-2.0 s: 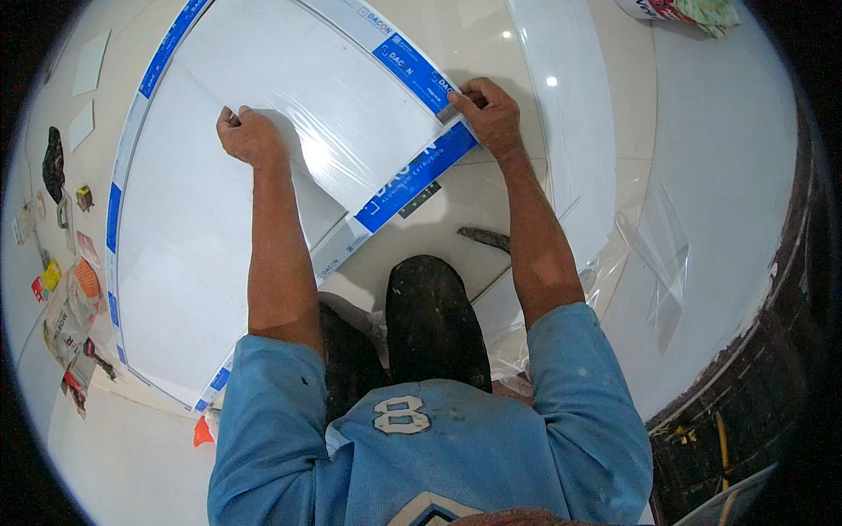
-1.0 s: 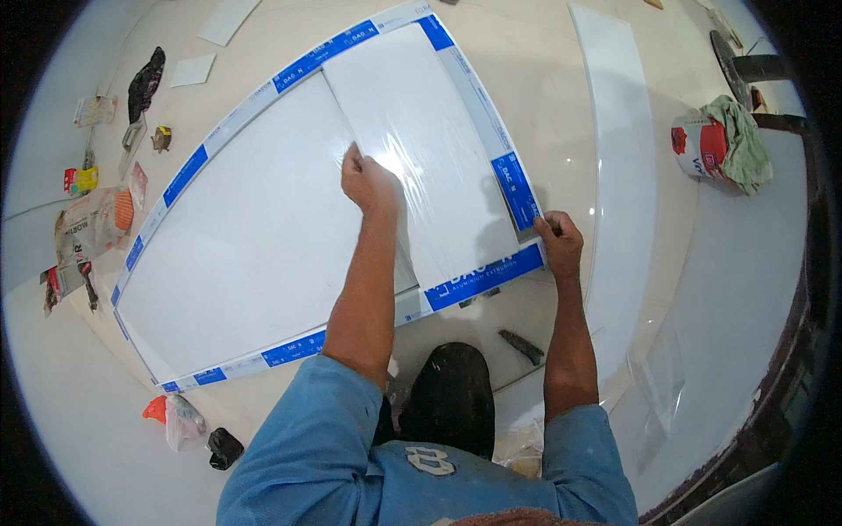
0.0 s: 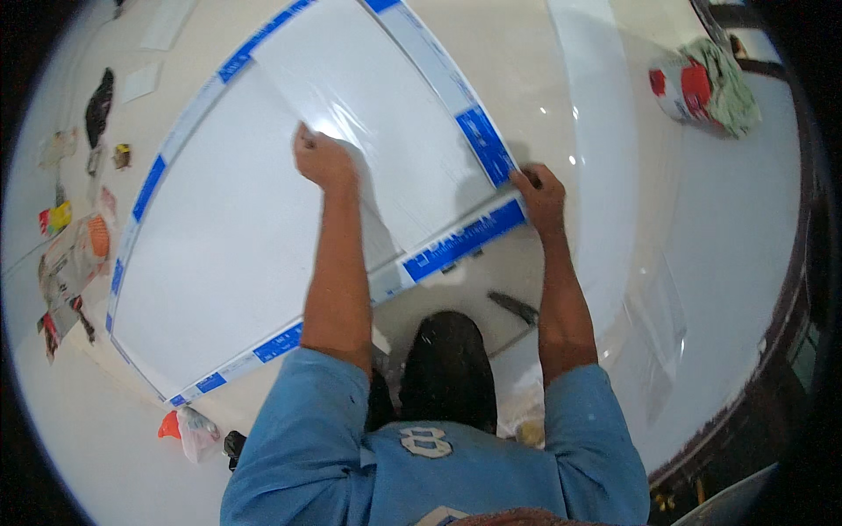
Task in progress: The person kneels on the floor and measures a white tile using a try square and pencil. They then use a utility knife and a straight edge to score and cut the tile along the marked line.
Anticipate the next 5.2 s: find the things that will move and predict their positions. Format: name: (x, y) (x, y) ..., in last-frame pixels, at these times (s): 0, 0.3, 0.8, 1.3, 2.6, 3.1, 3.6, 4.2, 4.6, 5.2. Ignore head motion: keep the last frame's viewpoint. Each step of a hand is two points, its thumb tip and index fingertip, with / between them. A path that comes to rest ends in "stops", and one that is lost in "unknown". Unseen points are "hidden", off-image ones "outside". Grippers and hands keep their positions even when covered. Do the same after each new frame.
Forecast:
aluminium door frame with blue tape and white panels: (270, 197) (270, 204) (269, 202) (267, 202) (267, 205) (271, 208) stops
white wood-grain infill panel: (375, 121) (378, 115) (380, 116) (375, 121) (383, 111) (390, 109) stops
left hand: (315, 137)/(302, 125) (319, 138)/(308, 126) (325, 135)/(312, 123) (321, 138)/(304, 127) (356, 122)/(319, 124) (350, 117)/(327, 124) (356, 118)/(330, 122) (351, 121)/(324, 119) (344, 126)/(335, 137) (340, 121)/(339, 136)
right hand: (512, 176)/(521, 171) (514, 176)/(519, 173) (512, 173)/(517, 173) (513, 172)/(517, 172) (504, 189)/(515, 185) (488, 201)/(524, 181) (468, 196)/(518, 175) (465, 198)/(522, 174) (477, 191)/(524, 161) (470, 206)/(494, 202)

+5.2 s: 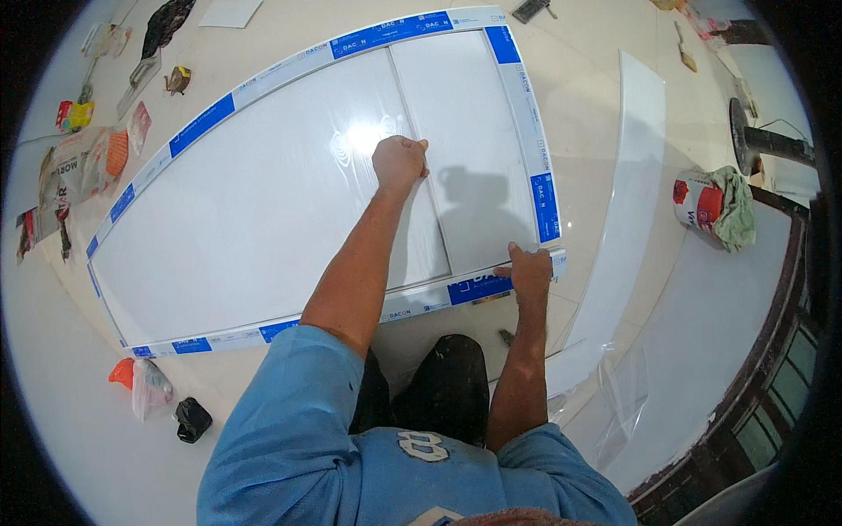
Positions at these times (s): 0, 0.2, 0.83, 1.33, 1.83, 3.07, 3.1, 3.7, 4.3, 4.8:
aluminium door frame with blue tape and white panels: (320, 197) (317, 199) (329, 195) (320, 199) (321, 196) (325, 199) (324, 199) (327, 191) (336, 172) (336, 172)
left hand: (425, 141)/(420, 155) (424, 142)/(420, 156) (416, 143)/(408, 153) (440, 194)/(430, 205) (433, 190)/(424, 200) (472, 225)/(475, 179) (472, 225)/(475, 179) (459, 181)/(459, 135) (424, 132)/(409, 84) (380, 41)/(373, 22)
right hand: (504, 251)/(522, 253) (507, 248)/(524, 255) (532, 252)/(557, 230) (535, 245)/(558, 226) (538, 245)/(556, 227) (546, 248)/(560, 224) (549, 247)/(564, 222) (548, 195)/(552, 200) (569, 197)/(594, 182) (571, 198)/(595, 185)

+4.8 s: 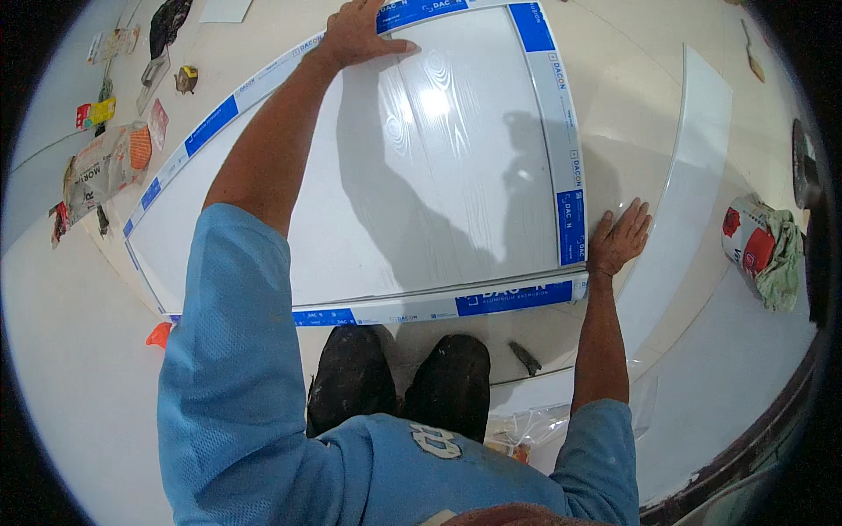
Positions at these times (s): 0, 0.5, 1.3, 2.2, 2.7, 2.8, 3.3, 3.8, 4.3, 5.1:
aluminium door frame with blue tape and white panels: (349, 178) (349, 178) (349, 178) (340, 172) (337, 175) (331, 174) (312, 200) stops
left hand: (390, 23)/(382, 2) (400, 77)/(389, 67) (502, 286)/(517, 266) (389, 34)/(366, 13) (394, 50)/(365, 5) (383, 49)/(357, 3) (354, 335)/(356, 301) (364, 374)/(348, 342) outside outside
right hand: (608, 211)/(638, 200) (610, 214)/(640, 201) (609, 214)/(639, 203) (612, 214)/(642, 203) (610, 212)/(640, 201) (610, 210)/(640, 199) (607, 203)/(638, 194) (596, 227)/(597, 225) (530, 353)/(544, 342) (538, 362)/(563, 376)

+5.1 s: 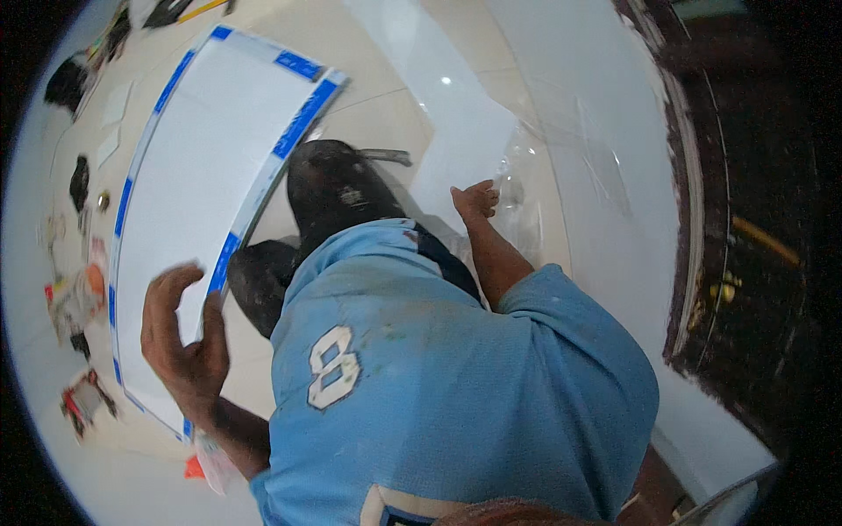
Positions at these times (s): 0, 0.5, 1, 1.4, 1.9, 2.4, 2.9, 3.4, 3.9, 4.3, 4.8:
aluminium door frame with blue tape and white panels: (191, 191) (191, 191) (191, 191) (191, 191) (191, 191) (191, 191) (191, 191) (191, 191) (191, 191) (191, 191) (203, 179)
short white rectangular panel: (454, 164) (454, 164) (454, 164) (457, 156) (456, 68) (273, 97) (267, 93) (281, 47) (333, 30) (365, 37) (382, 33)
crumpled clear plastic wrap: (516, 204) (520, 209) (518, 223) (468, 187) stops
left hand: (207, 295)/(193, 268) (209, 289)/(197, 266) (200, 290)/(188, 268) (218, 291)/(203, 270) (241, 258)/(231, 240) (291, 176)/(297, 162) (283, 199)/(295, 194) (273, 228)/(283, 226) (267, 159)/(263, 147) (255, 120)/(233, 106) (275, 148)/(273, 163)
right hand: (452, 190)/(493, 183) (462, 207)/(483, 209) (505, 199)/(516, 196) (448, 188)/(457, 191) (499, 100)/(498, 109) (370, 53)/(377, 74) (350, 66)/(366, 82) (327, 22)/(346, 28) (381, 17)/(392, 29) (410, 28)/(421, 41) (415, 37)/(431, 39)

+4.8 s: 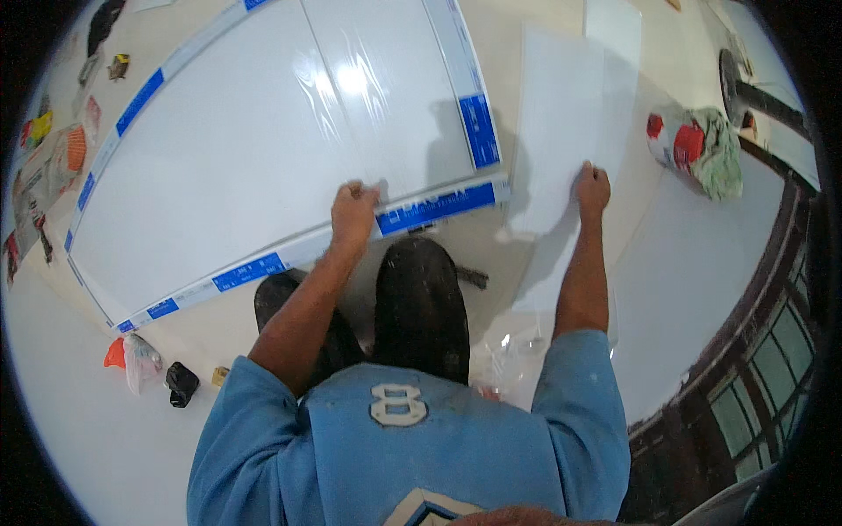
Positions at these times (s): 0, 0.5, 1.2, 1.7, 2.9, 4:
aluminium door frame with blue tape and white panels: (263, 138) (250, 146) (250, 159) (248, 149) (240, 153) (243, 147)
left hand: (378, 187)/(360, 185) (387, 183)/(369, 183) (402, 188)/(381, 188) (416, 205)/(383, 197) (399, 221)/(378, 194) (398, 189)/(385, 197)
right hand: (583, 165)/(589, 174) (477, 167)/(486, 166) (474, 159)/(488, 160) (462, 172)/(480, 162) (443, 171)/(473, 146) (455, 151)/(462, 157)

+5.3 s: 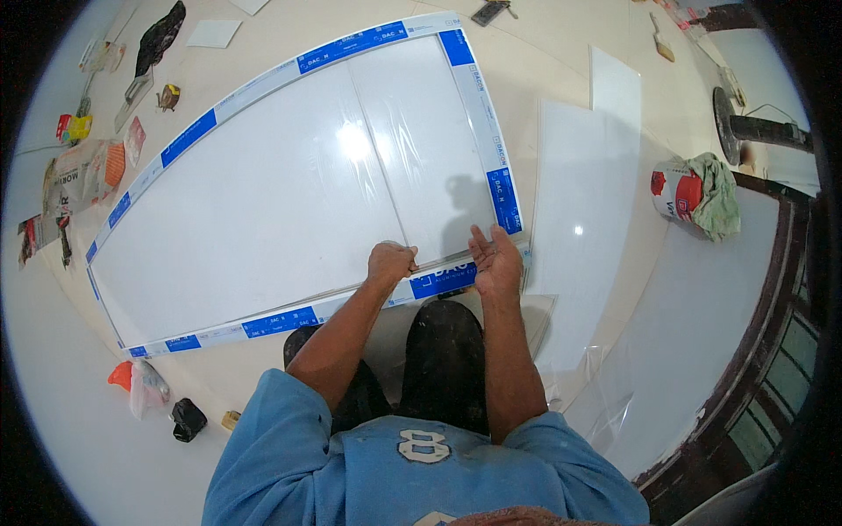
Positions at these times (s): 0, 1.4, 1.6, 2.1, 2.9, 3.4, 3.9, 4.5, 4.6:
aluminium door frame with blue tape and white panels: (289, 204) (294, 198) (291, 196) (306, 184) (305, 180) (302, 183) (300, 184) (309, 182) (308, 177)
left hand: (417, 250)/(412, 263) (413, 247)/(422, 190) (413, 239)/(421, 183) (376, 59)/(347, 32) (360, 52)/(354, 32) (364, 65)/(358, 31) (364, 55)/(359, 34) (353, 44)/(353, 34) (351, 41)/(353, 32)
right hand: (497, 228)/(495, 228) (467, 236)/(494, 239) (466, 237)/(491, 238) (469, 237)/(485, 238) (477, 245)/(490, 250) (480, 250)/(489, 253) (485, 249)/(487, 257) stops

